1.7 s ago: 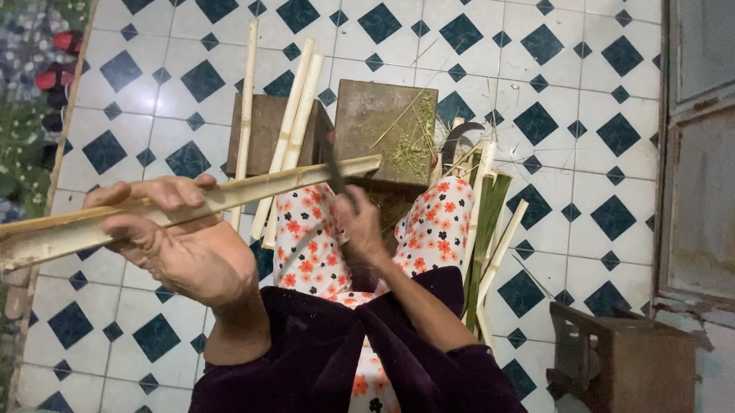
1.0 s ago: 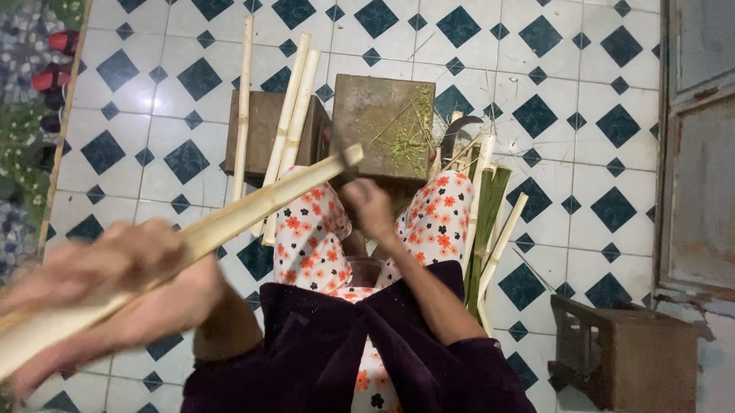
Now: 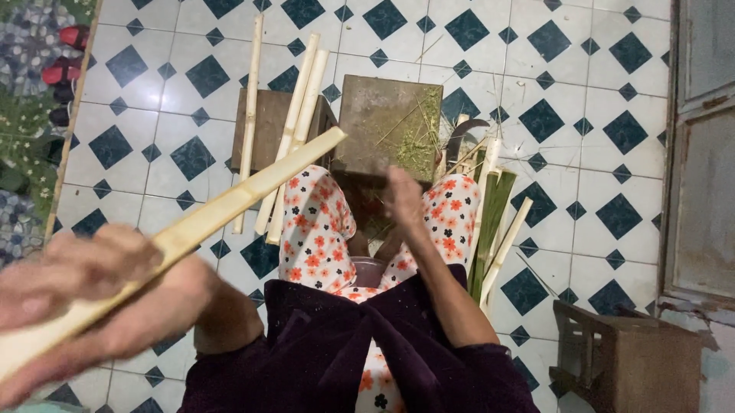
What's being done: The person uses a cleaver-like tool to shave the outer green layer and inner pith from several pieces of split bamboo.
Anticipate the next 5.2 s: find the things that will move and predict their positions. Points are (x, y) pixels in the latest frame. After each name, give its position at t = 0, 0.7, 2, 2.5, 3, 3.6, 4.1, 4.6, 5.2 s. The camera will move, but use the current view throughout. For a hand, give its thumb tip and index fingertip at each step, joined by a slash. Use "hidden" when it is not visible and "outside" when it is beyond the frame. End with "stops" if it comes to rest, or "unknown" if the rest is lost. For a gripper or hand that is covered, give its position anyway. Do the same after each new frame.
split bamboo strip: (201, 223) (204, 233) (221, 229) (230, 210) (209, 206) (203, 209) (192, 222) (189, 208) (186, 212)
black cleaver knife: (385, 155) (396, 152) (386, 152) (265, 192) (375, 152) (400, 147) (361, 144) (244, 190) (238, 199)
left hand: (33, 399)/(66, 314) (28, 410)/(66, 349) outside/(42, 335) (91, 282)/(137, 243) (31, 303)/(82, 256) (4, 357)/(56, 286) outside/(33, 312) (7, 333)/(51, 273) (50, 306)/(52, 257)
right hand: (388, 172)/(374, 182) (403, 171)/(391, 184) (390, 184)/(391, 185) (316, 243)/(307, 212) (376, 185)/(361, 184) (405, 176)/(394, 183) (362, 178)/(366, 175) (299, 231)/(288, 207) (298, 241)/(292, 202)

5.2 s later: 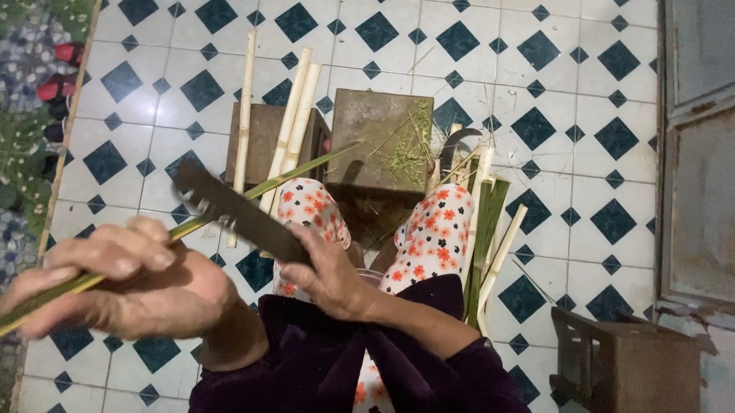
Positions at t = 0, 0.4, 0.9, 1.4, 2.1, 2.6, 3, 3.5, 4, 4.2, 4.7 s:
split bamboo strip: (184, 229) (192, 221) (188, 219) (205, 201) (256, 187) (359, 179) (448, 170) (466, 180) (276, 91) (267, 100) (238, 188)
black cleaver knife: (235, 213) (395, 150) (354, 156) (250, 187) (464, 145) (445, 189) (498, 136) (332, 137) (462, 152) (435, 165) (355, 172)
left hand: (49, 327)/(51, 278) (11, 305)/(17, 275) outside/(17, 263) (30, 259)/(35, 226) (119, 194)/(138, 182) (198, 171)/(220, 165) (284, 145)/(303, 146) (412, 174)/(437, 152) (324, 92)/(332, 83) (317, 100)/(318, 86) (143, 262)/(168, 192)
right hand: (295, 254)/(288, 216) (390, 180)/(393, 178) (360, 186)/(364, 183) (297, 232)/(297, 205) (471, 195)/(415, 151) (465, 237)/(428, 219) (523, 191)/(459, 158) (435, 201)/(398, 132) (480, 231)/(439, 198) (438, 202)/(413, 191) (367, 214)/(370, 201)

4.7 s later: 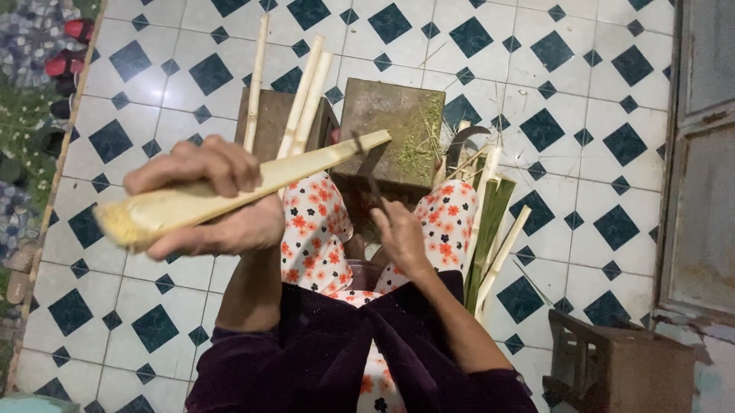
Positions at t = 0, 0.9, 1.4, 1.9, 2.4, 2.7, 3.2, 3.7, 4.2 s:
split bamboo strip: (258, 180) (265, 207) (266, 212) (273, 216) (260, 219) (259, 219) (253, 220) (249, 216) (244, 212)
black cleaver knife: (366, 168) (300, 200) (328, 198) (379, 151) (366, 145) (342, 161) (376, 150) (376, 146) (319, 167)
left hand: (161, 251)/(188, 180) (165, 304)/(190, 227) (167, 313)/(194, 234) (186, 321)/(215, 240) (160, 325)/(192, 244) (178, 306)/(194, 246) (168, 262)/(183, 250) (170, 247)/(189, 242) (141, 258)/(162, 241)
right hand: (376, 211)/(379, 198) (347, 224)/(345, 217) (356, 219)/(353, 221) (398, 183)/(399, 184) (382, 173)/(385, 174) (370, 184)/(370, 196) (390, 177)/(386, 166) (392, 177)/(392, 177) (349, 194)/(352, 198)

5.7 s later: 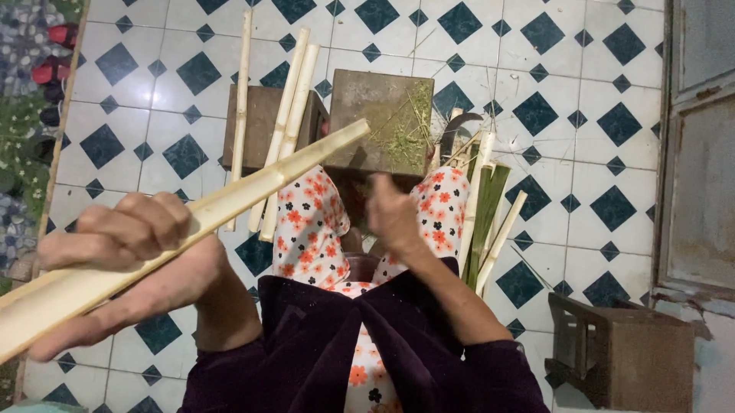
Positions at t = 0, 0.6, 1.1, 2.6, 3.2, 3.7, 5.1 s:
split bamboo strip: (212, 211) (209, 233) (198, 248) (233, 246) (244, 246) (231, 246) (267, 199)
black cleaver knife: (367, 155) (395, 143) (229, 221) (426, 132) (286, 179) (397, 121) (250, 206)
left hand: (65, 357)/(116, 264) (40, 403)/(83, 306) (129, 313)/(168, 258) (75, 388)/(108, 322) (177, 297)/(206, 260) (136, 327)/(178, 267) (166, 281)/(135, 200)
right hand: (378, 189)/(371, 187) (408, 166)/(403, 176) (305, 239)/(302, 227) (424, 159)/(418, 175) (339, 209)/(330, 207) (405, 171)/(405, 168) (323, 235)/(319, 225)

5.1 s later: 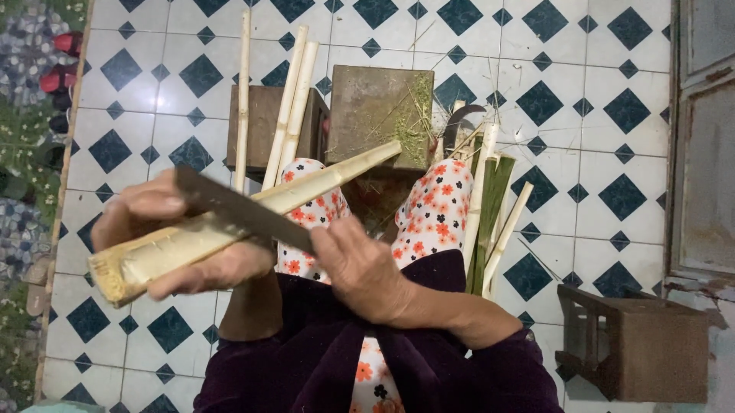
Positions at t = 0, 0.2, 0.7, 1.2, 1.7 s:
split bamboo strip: (258, 208) (251, 216) (251, 213) (239, 214) (241, 207)
black cleaver knife: (247, 212) (258, 207) (387, 139) (282, 206) (390, 147)
left hand: (159, 293)/(125, 214) (135, 310)/(127, 226) (134, 313)/(116, 229) (119, 297)/(107, 222) (130, 283)/(97, 218)
right hand: (321, 239)/(317, 229) (327, 232)/(320, 230) (419, 176)/(409, 170) (336, 229)/(338, 222) (414, 186)/(407, 184)

